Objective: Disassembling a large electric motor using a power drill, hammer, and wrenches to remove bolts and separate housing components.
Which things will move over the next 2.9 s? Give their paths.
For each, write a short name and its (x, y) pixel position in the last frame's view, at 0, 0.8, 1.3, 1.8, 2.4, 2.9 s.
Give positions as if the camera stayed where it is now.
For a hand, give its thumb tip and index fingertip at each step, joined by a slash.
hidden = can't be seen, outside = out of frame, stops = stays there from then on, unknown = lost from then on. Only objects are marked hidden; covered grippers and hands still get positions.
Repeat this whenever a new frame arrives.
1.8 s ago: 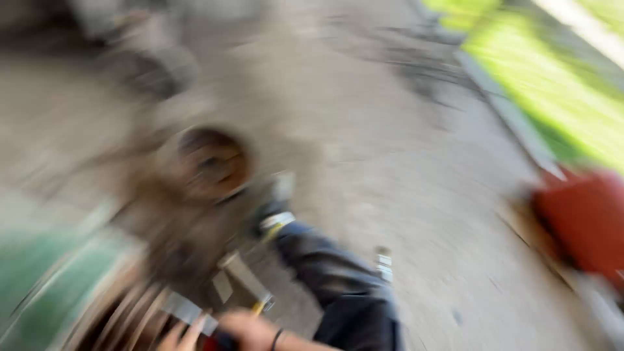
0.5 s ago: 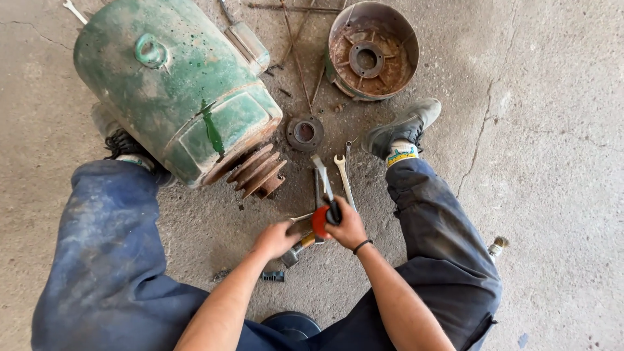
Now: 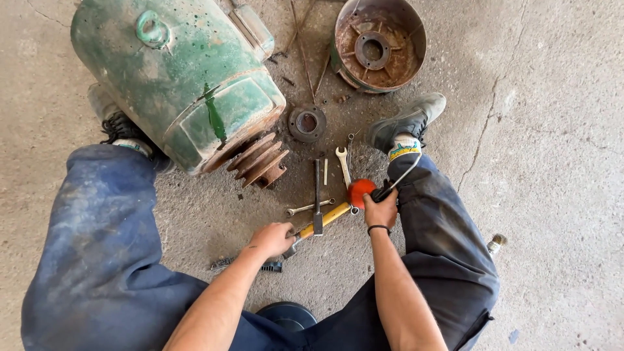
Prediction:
red oil can with spout: (367, 193) (485, 135) (465, 189) (464, 174) (469, 169) (469, 169)
rusty grooved pulley: (258, 161) (258, 161) (258, 161) (258, 161) (261, 149) (267, 156)
small dark piece of sandpaper: (291, 234) (283, 244) (296, 251) (285, 222) hidden hidden
left hand: (294, 241)/(292, 236) (283, 251)/(282, 246) (301, 257)/(297, 253) (292, 225)/(285, 221) (220, 139)/(237, 134) (220, 140)/(244, 135)
right hand: (365, 195)/(389, 186) (484, 153)/(524, 131) (465, 201)/(483, 190) (458, 176)/(471, 164) (256, 116)/(273, 116) (274, 125)/(277, 123)

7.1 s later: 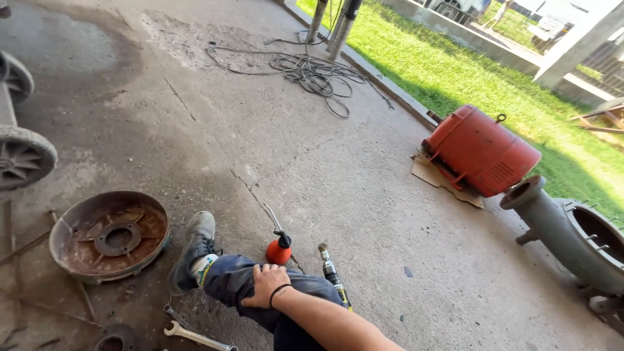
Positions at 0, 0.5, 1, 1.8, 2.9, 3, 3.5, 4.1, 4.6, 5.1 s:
yellow cordless drill with brush bit: (335, 282) (335, 282) (335, 282) (335, 282) (335, 282) (335, 282) (335, 282) (335, 282) (335, 282) (340, 261)
right hand: (244, 304)/(262, 271) (238, 309)/(254, 276) (238, 312)/(254, 278) (241, 289)/(259, 264) (243, 285)/(259, 254) (242, 285)/(256, 256) (228, 279)/(236, 257) (222, 327)/(210, 311) (326, 227)/(324, 220) (355, 300)/(355, 280)

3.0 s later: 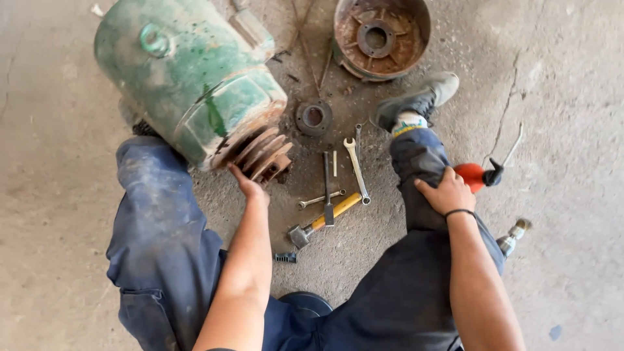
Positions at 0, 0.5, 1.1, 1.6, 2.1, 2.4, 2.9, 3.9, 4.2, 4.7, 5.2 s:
yellow cordless drill with brush bit: (508, 243) (508, 243) (508, 243) (508, 243) (502, 253) (502, 232) (595, 285) (315, 257) stops
rusty grooved pulley: (263, 156) (267, 151) (276, 163) stops
small dark piece of sandpaper: hidden (263, 183) (197, 150) (184, 167) (191, 191) (237, 235) (315, 238) hidden hidden hidden hidden
left hand: (226, 159)/(241, 160) (242, 166)/(249, 174) (199, 155)/(197, 139) (190, 174)/(193, 167) (200, 202)/(196, 191) (246, 244)/(242, 226) (326, 244)/(326, 229) (323, 234)/(307, 222) (319, 234)/(305, 223) stops
right hand: (416, 181)/(448, 171) (415, 166)/(434, 155) (377, 193)/(381, 175) (568, 234)/(577, 227) (473, 289)/(494, 281) (494, 263)/(503, 258) (563, 273)/(573, 267) (337, 260)/(332, 247) stops

